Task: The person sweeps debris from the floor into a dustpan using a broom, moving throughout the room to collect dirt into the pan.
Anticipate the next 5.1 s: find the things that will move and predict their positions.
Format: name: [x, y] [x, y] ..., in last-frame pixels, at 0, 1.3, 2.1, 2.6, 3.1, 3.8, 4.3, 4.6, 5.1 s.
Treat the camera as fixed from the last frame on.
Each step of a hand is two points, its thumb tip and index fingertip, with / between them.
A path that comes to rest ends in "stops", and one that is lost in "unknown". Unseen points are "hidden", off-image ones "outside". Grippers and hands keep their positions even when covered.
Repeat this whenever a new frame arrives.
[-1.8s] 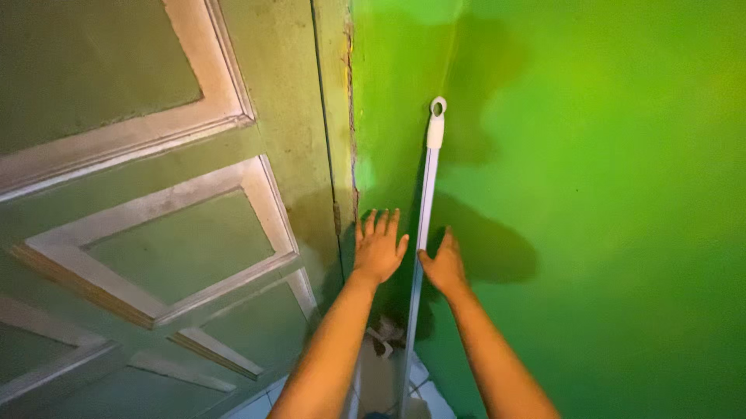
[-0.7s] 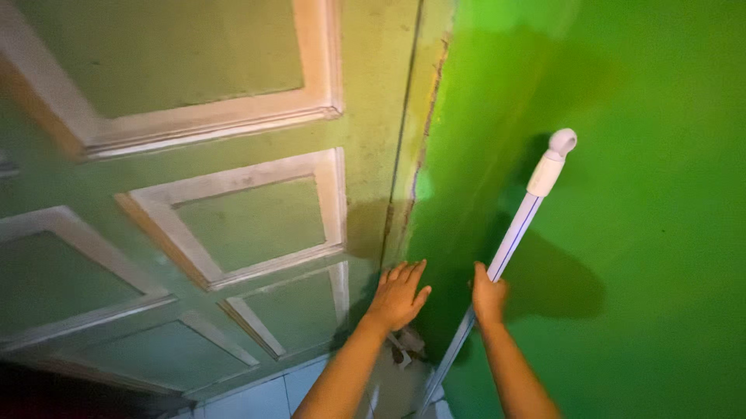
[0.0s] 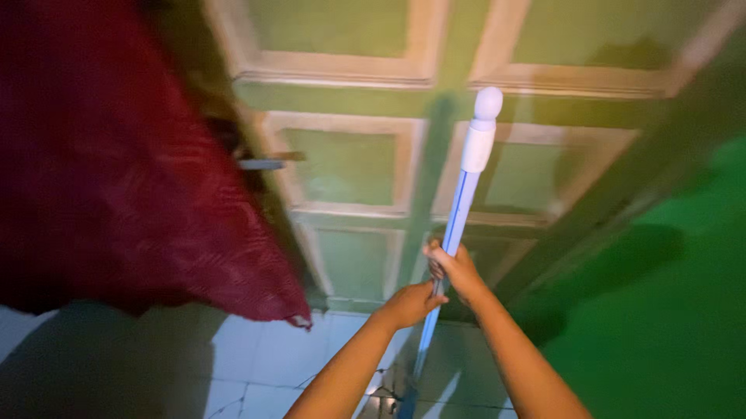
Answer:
white-handled broom with blue head: [436, 305] [451, 350] [422, 356] [423, 360] [551, 391] [445, 394] outside outside [466, 383]
left hand: [446, 300]/[432, 296] [468, 368]/[453, 297] [439, 361]/[427, 301] [431, 375]/[423, 314] [557, 406]/[544, 334] [451, 411]/[450, 357] outside/[569, 410] outside/[599, 380] [465, 391]/[458, 345]
right hand: [429, 251]/[437, 257] [513, 307]/[518, 322] [505, 295]/[508, 304] [468, 323]/[473, 333] [621, 350]/[619, 367] [525, 358]/[532, 374] outside outside [577, 357]/[571, 365]

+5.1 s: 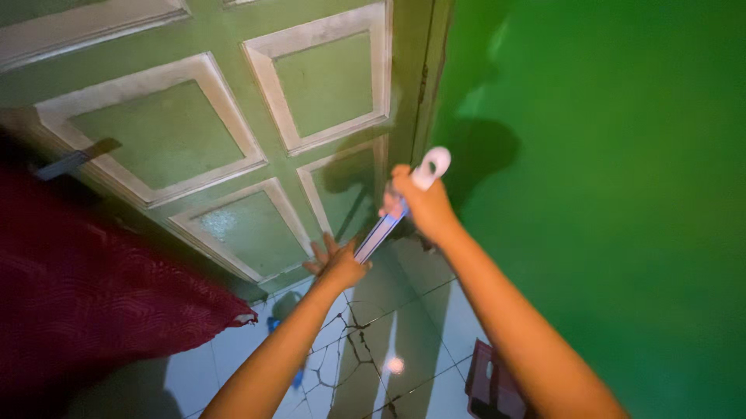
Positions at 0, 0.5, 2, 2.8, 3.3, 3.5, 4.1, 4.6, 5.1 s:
white-handled broom with blue head: [361, 255] [459, 220] [477, 177] [494, 164] [493, 197] [502, 192] [474, 198] [499, 184] [474, 202]
left hand: [374, 267]/[357, 239] [459, 236]/[455, 195] [474, 207]/[504, 180] [484, 198]/[517, 170] [492, 229]/[511, 200] [492, 224]/[520, 200] [476, 224]/[495, 207] [493, 217]/[520, 184] [483, 225]/[495, 205]
right hand: [398, 178]/[398, 186] [489, 169]/[492, 181] [547, 118]/[534, 125] [557, 94]/[551, 104] [538, 144]/[531, 157] [559, 121]/[551, 135] [502, 149]/[498, 157] [550, 103]/[541, 121] [504, 155]/[504, 163]

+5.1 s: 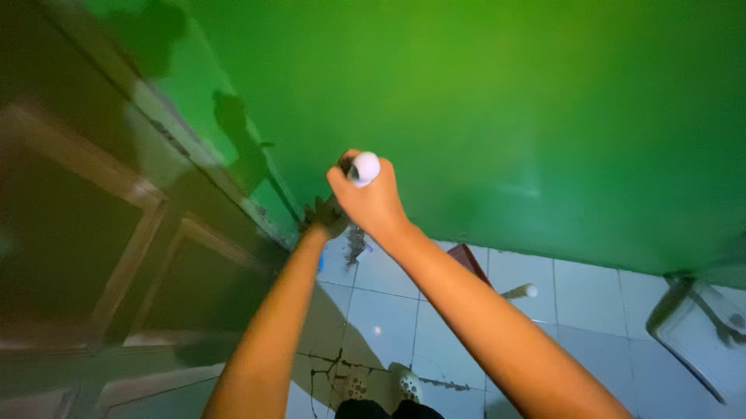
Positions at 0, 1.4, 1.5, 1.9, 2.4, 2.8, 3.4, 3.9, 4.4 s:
white-handled broom with blue head: [338, 207] [402, 192] [407, 190] [378, 194] [480, 202] [529, 229] [490, 210] [370, 175] [338, 177]
dark red dustpan with white handle: [466, 265] [466, 265] [466, 265] [466, 265] [466, 265] [466, 265] [478, 266] [443, 262] [416, 252]
left hand: [354, 207]/[346, 183] [417, 198]/[386, 146] [424, 197]/[386, 143] [398, 210]/[360, 160] [499, 205]/[491, 174] [540, 242]/[548, 211] [498, 221]/[501, 192] [385, 171]/[374, 152] [353, 172]/[342, 154]
right hand: [336, 166]/[341, 172] [410, 133]/[415, 147] [416, 126]/[421, 139] [358, 134]/[380, 145] [508, 230]/[541, 212] [511, 285]/[541, 280] [507, 286]/[513, 283] [480, 261]/[481, 255] [463, 238]/[464, 230]

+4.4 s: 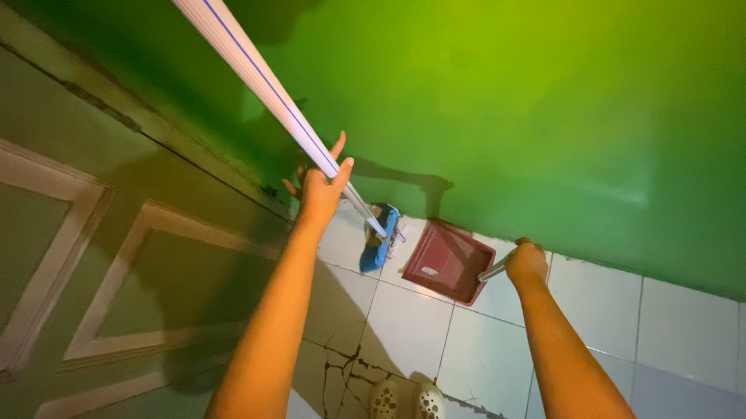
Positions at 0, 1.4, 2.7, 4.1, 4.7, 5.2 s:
white-handled broom with blue head: [332, 171] [354, 190] [370, 202] [408, 215] [398, 183] [452, 187]
dark red dustpan with white handle: [449, 262] [444, 279] stops
left hand: [354, 165]/[341, 138] [377, 199]/[362, 159] [399, 196]/[399, 178] [434, 205]/[427, 178] [428, 165]/[421, 146] [474, 178]/[472, 153]
right hand: [514, 253]/[518, 242] [358, 127]/[360, 149] [349, 168]/[365, 190] [394, 160]/[409, 186] [389, 99]/[400, 147] [442, 113]/[452, 160]

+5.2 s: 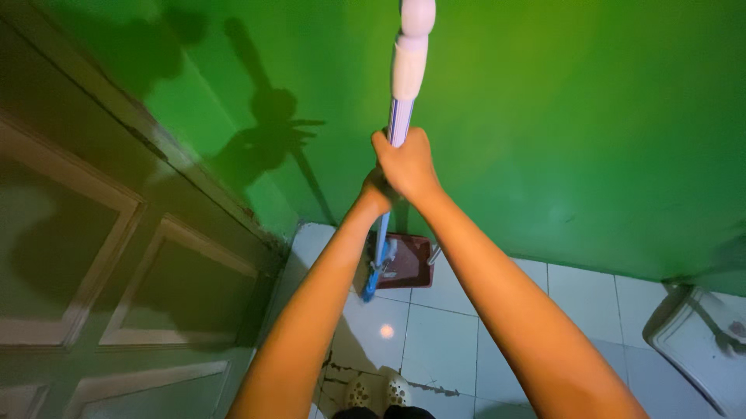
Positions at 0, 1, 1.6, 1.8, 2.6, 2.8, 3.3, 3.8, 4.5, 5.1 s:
white-handled broom with blue head: [390, 180] [394, 188] [369, 201] [386, 205] [347, 218] [366, 223] [352, 195] [300, 219] [311, 188] [291, 222]
left hand: [406, 180]/[404, 166] [408, 185]/[405, 173] [382, 196]/[378, 190] [401, 201]/[398, 192] [364, 206]/[360, 192] [380, 215]/[375, 197] [369, 180]/[367, 169] [315, 211]/[316, 199] [333, 178]/[320, 153] [310, 213]/[305, 199]
right hand: [379, 135]/[386, 156] [381, 143]/[392, 163] [367, 169]/[374, 185] [380, 170]/[388, 186] [341, 193]/[349, 199] [348, 194]/[358, 200] [335, 142]/[345, 166] [288, 204]/[291, 207] [275, 144]/[291, 162] [266, 200]/[274, 203]

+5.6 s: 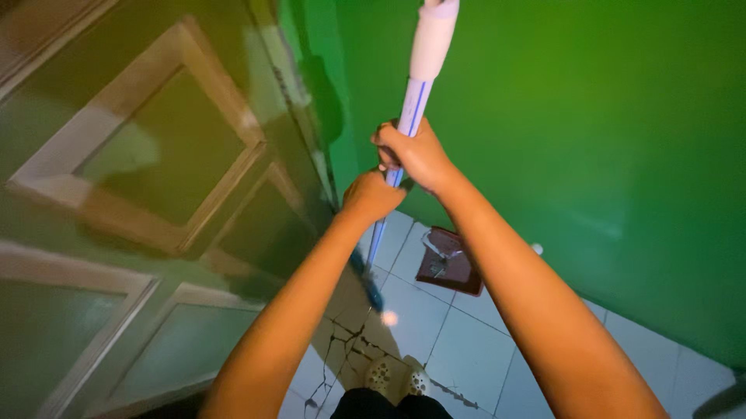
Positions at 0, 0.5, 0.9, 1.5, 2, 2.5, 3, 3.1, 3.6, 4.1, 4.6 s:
white-handled broom with blue head: [392, 180] [367, 187] [418, 160] [416, 167] [442, 182] [367, 180] [374, 212] [373, 213] [393, 207] [401, 196] [419, 201]
dark red dustpan with white handle: [449, 262] [449, 262] [449, 262] [449, 262] [449, 262] [449, 262] [449, 262] [460, 257] [467, 252] [479, 235] [479, 235]
left hand: [409, 183]/[390, 177] [371, 195]/[369, 179] [420, 170]/[422, 137] [422, 170]/[419, 157] [456, 182]/[460, 161] [389, 179]/[385, 183] [386, 198]/[384, 206] [379, 199]/[384, 209] [393, 194]/[398, 208] [408, 172]/[414, 189] [406, 196]/[395, 184]
right hand: [378, 134]/[388, 150] [365, 108]/[362, 119] [435, 97]/[437, 103] [430, 119]/[433, 131] [466, 88]/[465, 121] [459, 180]/[472, 168] [524, 237]/[544, 231] [530, 241]/[548, 237] [518, 245]/[533, 243] [461, 250]/[471, 228] [453, 225]/[457, 218]

